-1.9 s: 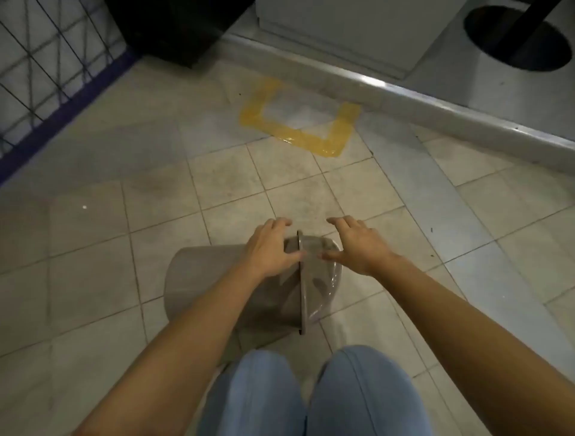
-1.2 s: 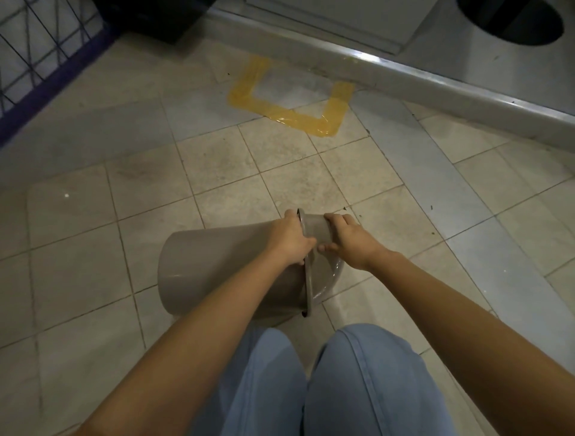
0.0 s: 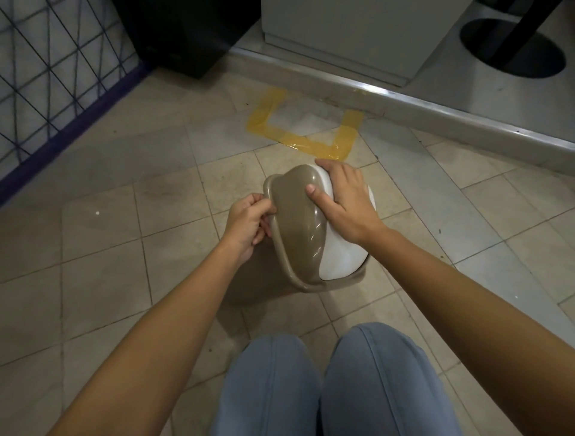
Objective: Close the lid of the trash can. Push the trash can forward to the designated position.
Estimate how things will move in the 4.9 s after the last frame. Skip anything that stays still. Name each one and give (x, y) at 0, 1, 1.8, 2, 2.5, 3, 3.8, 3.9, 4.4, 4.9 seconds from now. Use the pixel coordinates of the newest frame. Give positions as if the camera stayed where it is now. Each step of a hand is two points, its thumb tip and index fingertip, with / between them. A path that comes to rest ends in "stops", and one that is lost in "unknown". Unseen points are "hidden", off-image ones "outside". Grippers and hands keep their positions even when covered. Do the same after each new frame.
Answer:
beige trash can with white swing lid: (296, 238) (267, 239) (272, 243) (266, 244) (269, 243) (282, 241) (292, 226) (292, 219) (303, 181) (302, 171)
left hand: (272, 210)/(269, 209) (216, 200)/(220, 203) (215, 212)/(219, 220) (209, 215)/(209, 221) (211, 224)/(213, 221) (224, 219)/(229, 215) (261, 268)/(238, 210) (260, 260)/(238, 210) (268, 216)/(245, 176) (260, 201)/(247, 169)
right hand: (309, 183)/(315, 160) (270, 196)/(297, 163) (265, 223)/(289, 172) (268, 235)/(286, 178) (319, 251)/(330, 201) (341, 249)/(339, 215) (323, 270)/(339, 206) (321, 264)/(344, 202) (327, 220)/(358, 174) (325, 204)/(351, 166)

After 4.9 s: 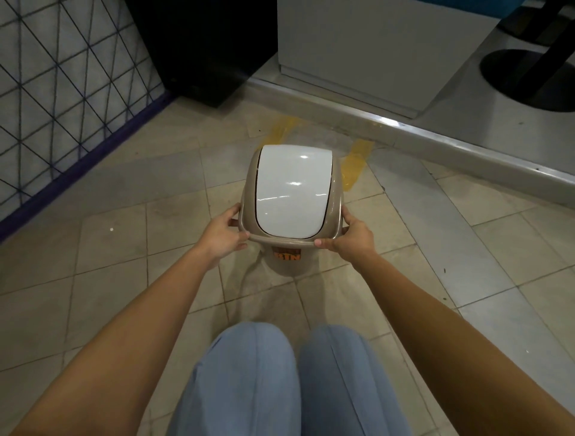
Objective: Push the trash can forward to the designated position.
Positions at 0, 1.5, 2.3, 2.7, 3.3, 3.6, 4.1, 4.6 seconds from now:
beige trash can with white swing lid: (291, 209) (295, 161) (302, 134) (303, 128) (305, 118) (307, 114) (310, 109) (314, 100)
left hand: (249, 236)/(240, 203) (260, 183)/(251, 154) (270, 154)/(264, 135) (273, 148)/(264, 127) (274, 133)/(267, 121) (275, 130)/(268, 113) (280, 123)/(274, 107) (284, 113)/(277, 99)
right hand: (311, 243)/(342, 205) (314, 190)/(344, 164) (320, 161)/(336, 149) (320, 153)/(337, 145) (322, 141)/(342, 126) (323, 138)/(347, 118) (327, 130)/(349, 111) (330, 122)/(353, 105)

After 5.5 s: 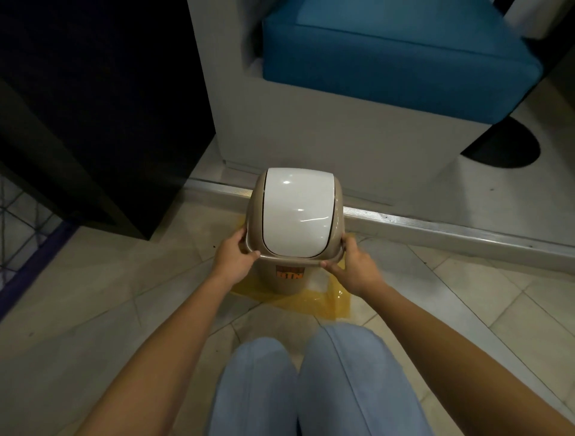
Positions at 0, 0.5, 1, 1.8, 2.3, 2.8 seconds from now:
beige trash can with white swing lid: (294, 228) (299, 221) (302, 207) (302, 200) stops
left hand: (260, 251)/(249, 223) (276, 246)/(256, 210) (273, 227)/(260, 197) (271, 218)/(259, 192) (276, 220)/(259, 191) (276, 221)/(261, 194)
right hand: (319, 261)/(338, 234) (316, 255)/(343, 219) (313, 239)/(341, 207) (311, 231)/(343, 201) (313, 232)/(343, 203) (314, 232)/(341, 207)

